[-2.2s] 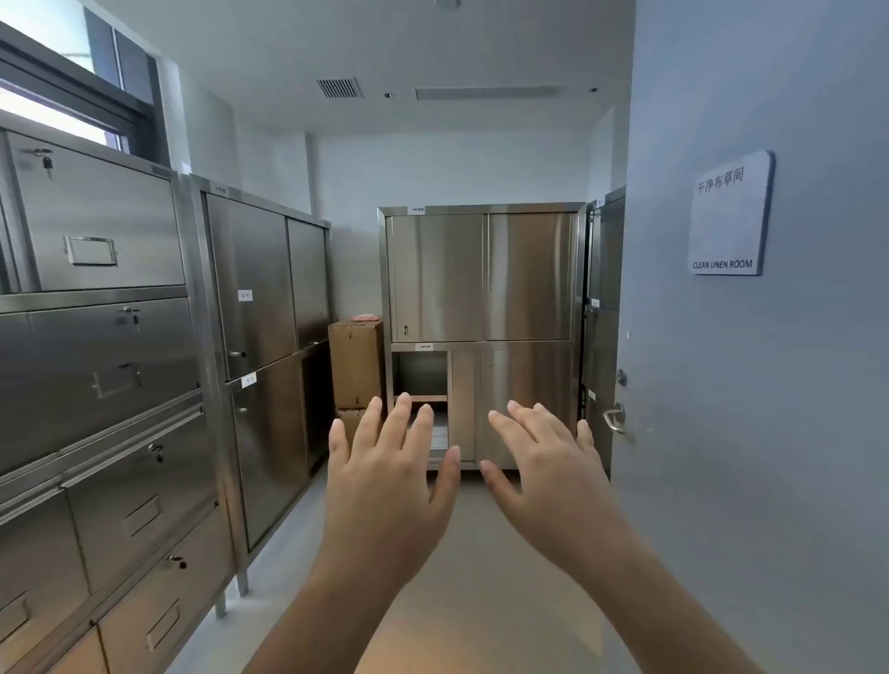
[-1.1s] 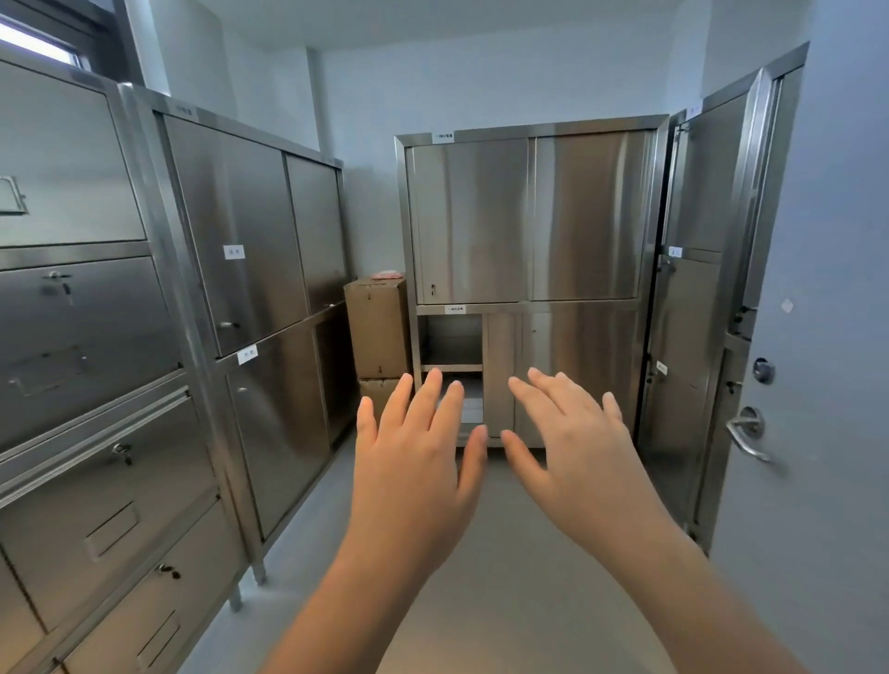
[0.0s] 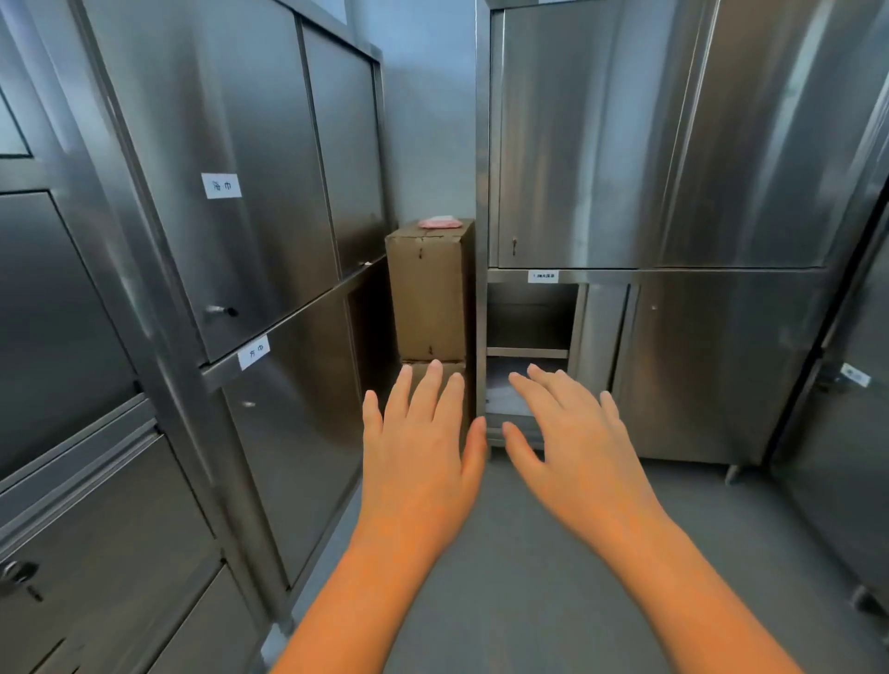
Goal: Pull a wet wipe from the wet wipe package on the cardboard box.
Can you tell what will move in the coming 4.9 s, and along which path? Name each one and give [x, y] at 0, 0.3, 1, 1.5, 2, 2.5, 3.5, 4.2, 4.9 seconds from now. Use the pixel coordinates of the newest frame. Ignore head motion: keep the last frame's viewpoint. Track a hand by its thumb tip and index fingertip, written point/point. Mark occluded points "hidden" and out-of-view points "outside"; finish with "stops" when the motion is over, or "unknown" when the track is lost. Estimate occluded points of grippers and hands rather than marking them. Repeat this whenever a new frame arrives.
left hand: [477, 415]/[457, 367] [482, 331]/[469, 304] [431, 269]/[425, 252] [396, 240]/[394, 227] [418, 224]/[416, 213] [431, 218]/[429, 209] [433, 217]/[434, 212] stops
right hand: [502, 416]/[506, 358] [498, 329]/[503, 297] [446, 276]/[449, 259] [402, 246]/[405, 234] [424, 229]/[426, 219] [437, 220]/[439, 211] [435, 218]/[435, 214] stops

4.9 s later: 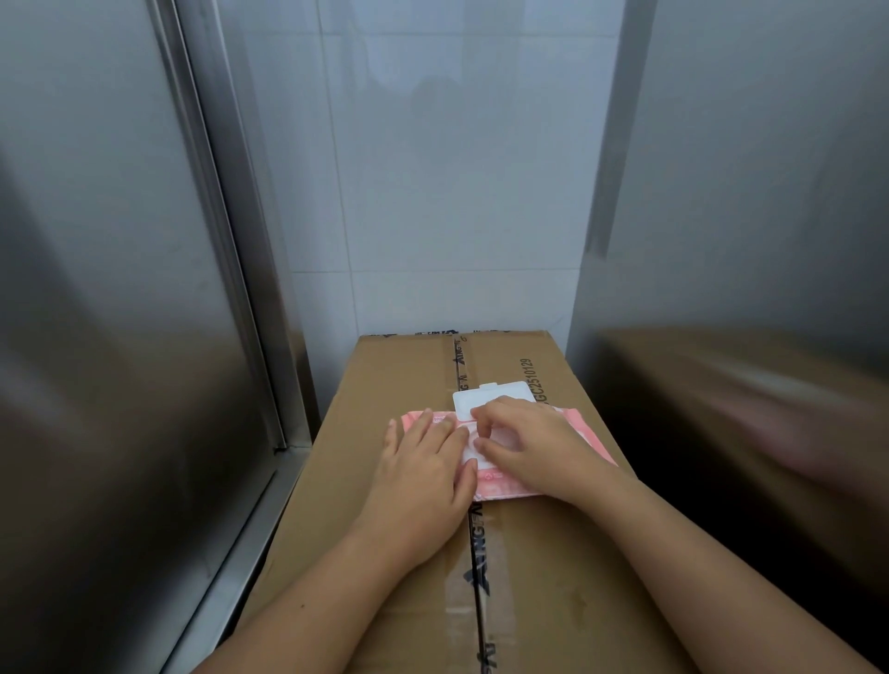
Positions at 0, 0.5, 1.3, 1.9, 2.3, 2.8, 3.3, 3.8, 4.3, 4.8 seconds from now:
pink wet wipe package: [495, 456] [495, 458] [499, 454] [510, 451] [517, 453] [519, 454] [520, 456] [518, 458] [507, 453] [496, 453]
white wet wipe: hidden hidden hidden hidden hidden hidden hidden [504, 421] [498, 399] [441, 368]
left hand: [472, 446]/[470, 403] [472, 447]/[470, 405] [471, 442]/[472, 401] [492, 438]/[505, 411] [504, 424]/[517, 417] [494, 423]/[508, 428] [499, 418]/[509, 424] [515, 405]/[514, 407] [484, 375]/[495, 381] [427, 343]/[431, 349]
right hand: [471, 434]/[482, 439] [469, 431]/[477, 436] [507, 408]/[512, 418] [549, 404]/[552, 412] [547, 408]/[554, 416] [548, 406]/[555, 414] [547, 405]/[555, 415] [548, 404]/[555, 414] [543, 405]/[548, 417] [512, 416]/[507, 423]

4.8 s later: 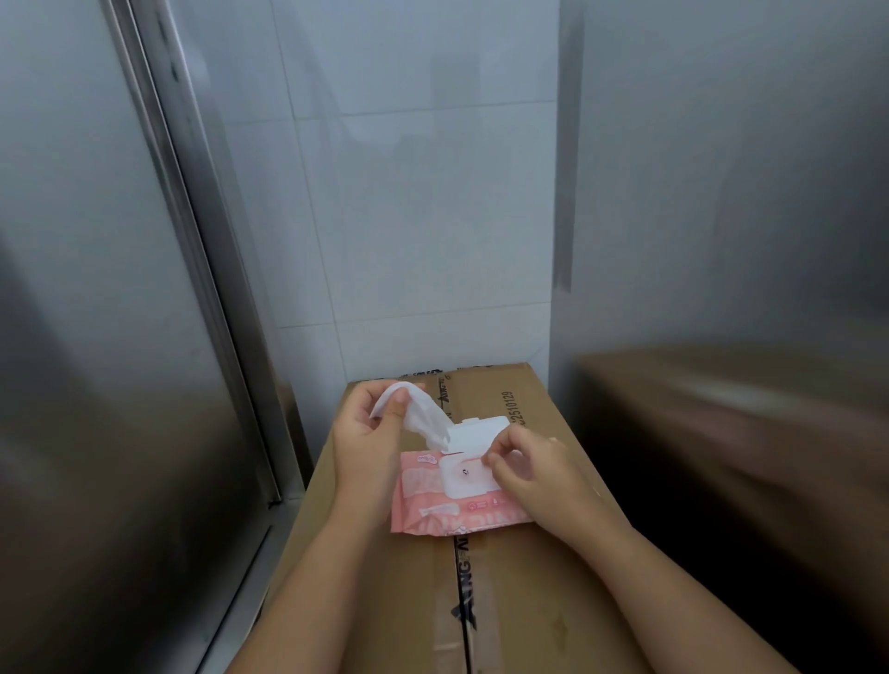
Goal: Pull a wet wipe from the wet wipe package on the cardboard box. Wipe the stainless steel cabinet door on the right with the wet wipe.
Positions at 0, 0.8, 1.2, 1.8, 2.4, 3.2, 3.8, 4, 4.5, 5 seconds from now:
pink wet wipe package: [476, 488] [468, 489] [490, 500] [490, 500] [490, 500] hidden hidden hidden hidden hidden
white wet wipe: [418, 411] [433, 436] [456, 444] [547, 646] hidden hidden hidden hidden hidden hidden
left hand: [403, 388]/[407, 394] [416, 411]/[423, 412] [462, 406]/[469, 416] [560, 526]/[567, 564] unknown
right hand: [490, 451]/[486, 458] [472, 477]/[463, 475] [457, 445]/[453, 422] [523, 562]/[520, 545] unknown

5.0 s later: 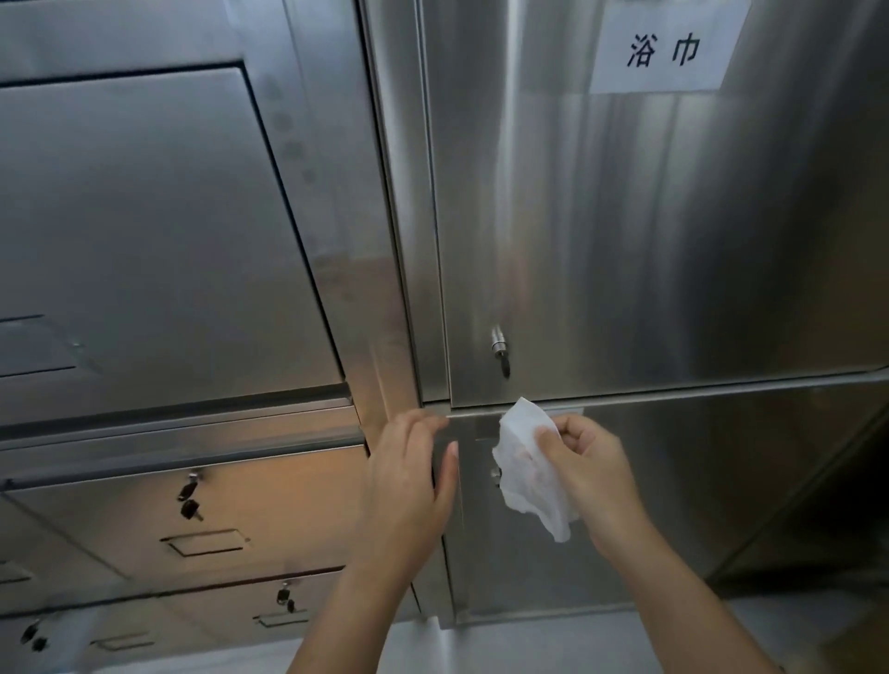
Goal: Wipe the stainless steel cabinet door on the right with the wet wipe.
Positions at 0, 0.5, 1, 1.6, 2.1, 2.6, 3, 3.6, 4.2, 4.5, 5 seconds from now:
white wet wipe: [532, 470] [514, 478] [473, 486] [460, 498] [465, 474] [462, 461] [471, 446] stops
left hand: [451, 441]/[446, 426] [446, 456]/[442, 439] [435, 465]/[430, 431] [435, 471]/[421, 440] [433, 472]/[422, 442] [427, 473]/[422, 449] [428, 474]/[423, 451] [427, 480]/[425, 454] [427, 485]/[425, 459] stops
right hand: [538, 433]/[531, 443] [521, 452]/[514, 460] [485, 462]/[478, 473] [468, 479]/[462, 484] [481, 458]/[492, 456] [466, 466]/[475, 450] [443, 455]/[458, 428] [444, 460]/[457, 432] stops

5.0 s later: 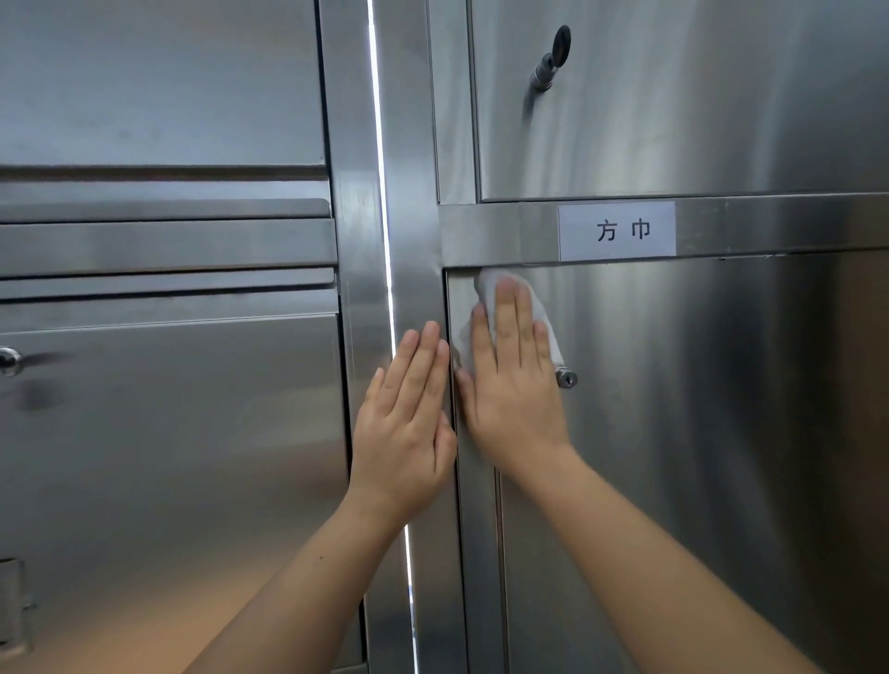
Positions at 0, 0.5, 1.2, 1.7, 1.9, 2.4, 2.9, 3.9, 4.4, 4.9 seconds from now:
white wet wipe: [510, 324] [508, 326] [508, 336] [517, 463] [518, 499] [521, 582] [526, 663] outside outside outside
left hand: [437, 404]/[435, 338] [439, 408]/[435, 338] [442, 440]/[436, 375] [446, 526]/[437, 461] [449, 563]/[439, 500] [454, 647]/[432, 596] outside outside outside outside
right hand: [468, 354]/[487, 301] [465, 359]/[487, 303] [464, 370]/[486, 313] [476, 497]/[493, 439] [476, 531]/[496, 474] [479, 612]/[500, 552] outside/[502, 629] outside outside outside

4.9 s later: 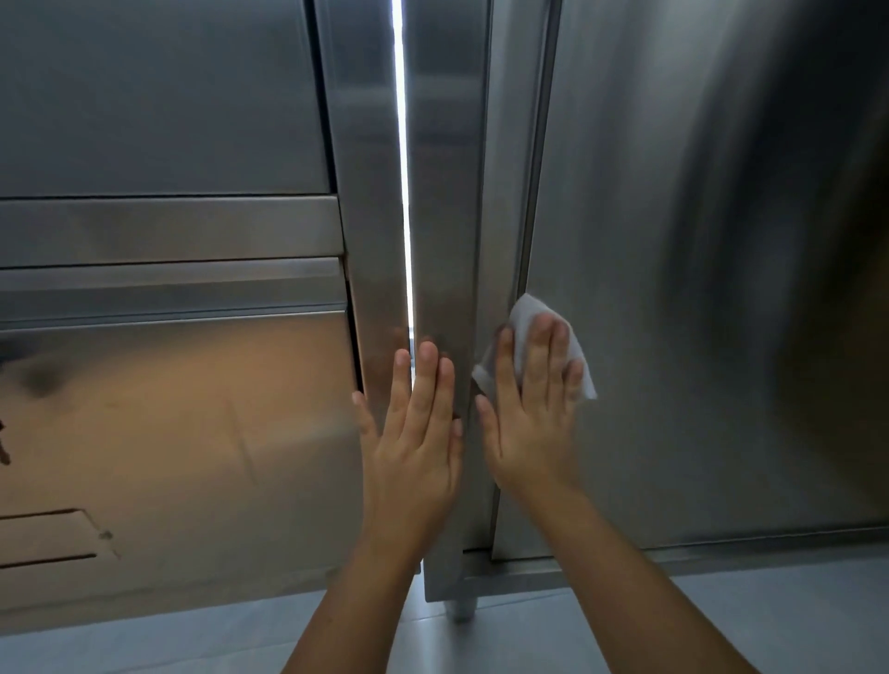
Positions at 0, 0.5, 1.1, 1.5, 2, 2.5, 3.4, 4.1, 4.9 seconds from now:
white wet wipe: [536, 353] [533, 371] [527, 420] [517, 523] [522, 486] [513, 547] [516, 525] [515, 549] [529, 434]
left hand: [451, 414]/[438, 349] [454, 436]/[443, 376] [450, 474]/[443, 413] [451, 473]/[443, 413] [453, 475]/[444, 417] [452, 472]/[444, 416] [453, 474]/[446, 414] [453, 474]/[445, 413] [442, 469]/[438, 406]
right hand: [484, 382]/[516, 319] [488, 398]/[516, 338] [487, 451]/[512, 394] [483, 551]/[500, 498] [485, 516]/[510, 463] [479, 581]/[497, 525] [483, 560]/[504, 503] [483, 586]/[502, 525] [482, 457]/[509, 402]

